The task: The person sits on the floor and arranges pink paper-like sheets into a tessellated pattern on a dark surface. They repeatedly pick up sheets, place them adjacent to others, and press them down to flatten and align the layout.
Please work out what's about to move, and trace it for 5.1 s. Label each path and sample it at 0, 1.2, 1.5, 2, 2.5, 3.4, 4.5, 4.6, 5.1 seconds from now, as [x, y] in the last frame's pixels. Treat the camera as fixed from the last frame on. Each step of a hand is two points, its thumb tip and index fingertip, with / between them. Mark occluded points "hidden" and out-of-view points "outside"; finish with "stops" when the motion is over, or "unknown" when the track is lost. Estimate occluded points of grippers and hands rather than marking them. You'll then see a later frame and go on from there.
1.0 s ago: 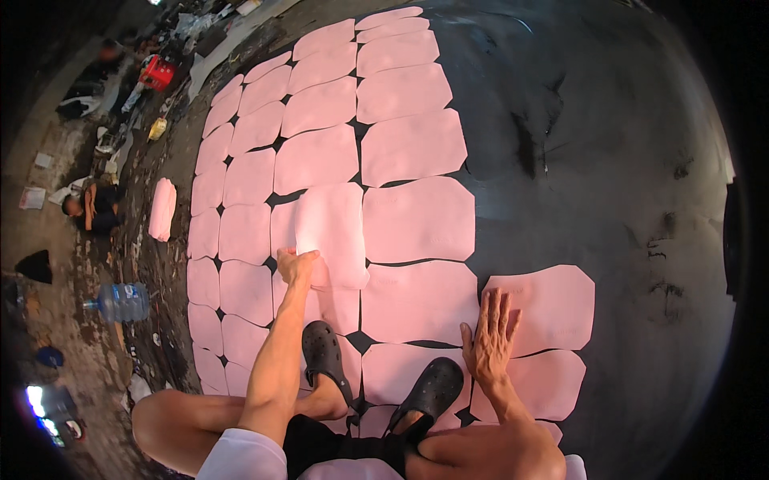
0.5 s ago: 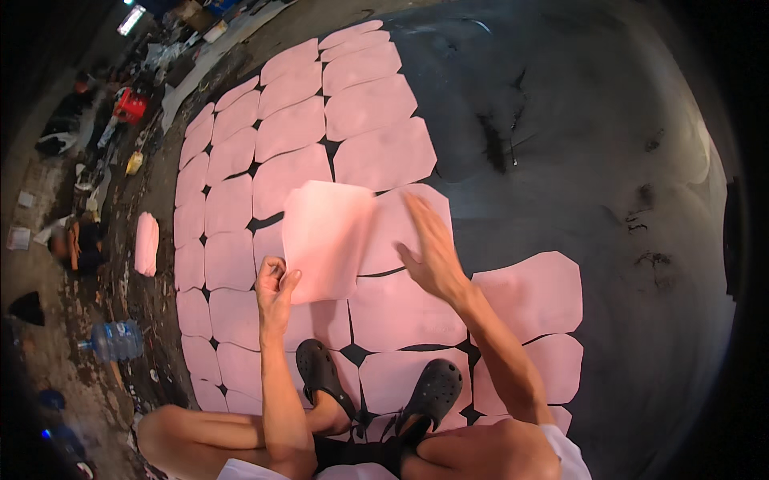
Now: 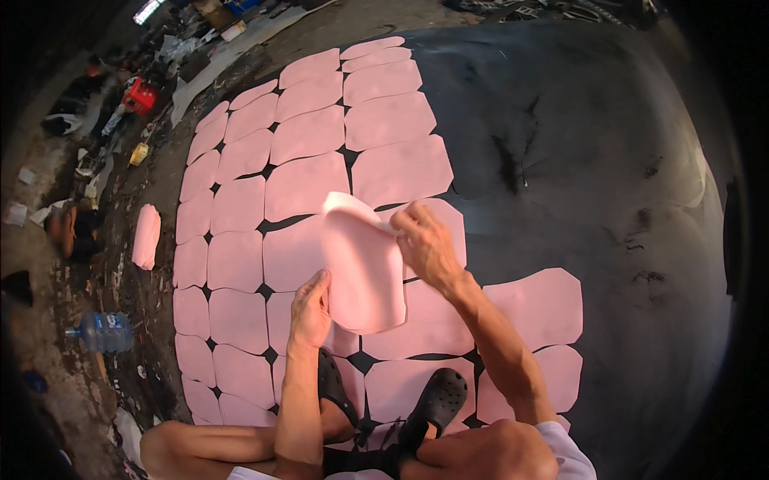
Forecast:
pink sheet: [363, 266] [514, 235] [517, 234] [510, 231] [515, 239] stops
pink sheet: [322, 277] [322, 277] [322, 277] [322, 277] [322, 277] [375, 98] [497, 184] [498, 185] [507, 182]
left hand: [326, 276]/[337, 266] [468, 252]/[463, 252] [467, 249]/[462, 249] [495, 262]/[484, 223] [312, 257]/[281, 258] [302, 161]/[318, 157] [465, 191]/[447, 180] [460, 194]/[440, 178] [470, 222]/[467, 188]
right hand: [401, 236]/[392, 223] [560, 241]/[562, 229] [560, 243]/[565, 230] [523, 235]/[534, 203] [488, 259]/[511, 233] [412, 83]/[400, 38] [540, 162]/[542, 150] [541, 162]/[544, 146] [472, 192]/[468, 163]

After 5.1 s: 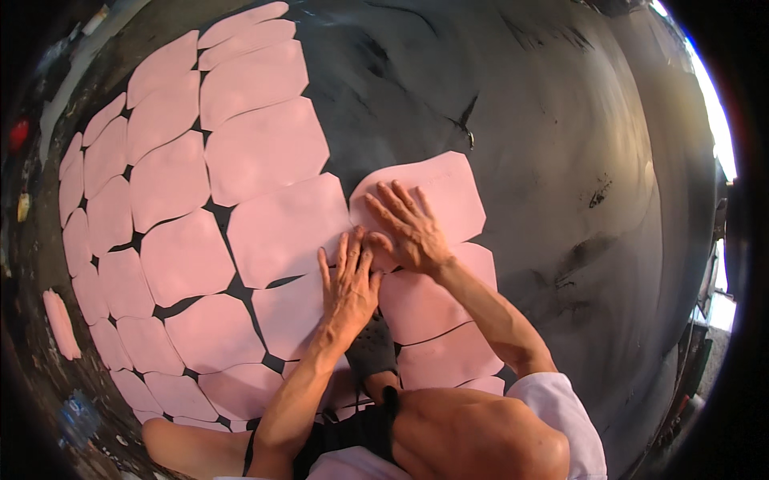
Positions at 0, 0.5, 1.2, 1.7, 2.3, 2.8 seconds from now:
pink sheet: [421, 205] [437, 196] hidden hidden hidden hidden
stack of pink sheets: [61, 324] [61, 324] [61, 324] [61, 329] [48, 347] [67, 274]
left hand: [379, 273]/[372, 235] [258, 208]/[249, 195] [146, 321]/[140, 361] [145, 325]/[145, 363] [148, 324]/[146, 364] [157, 321]/[143, 359]
right hand: [379, 235]/[371, 199] [436, 214]/[459, 189] [70, 209]/[86, 206] [54, 304]/[65, 290] [52, 340]/[48, 322] [74, 268]/[86, 230]

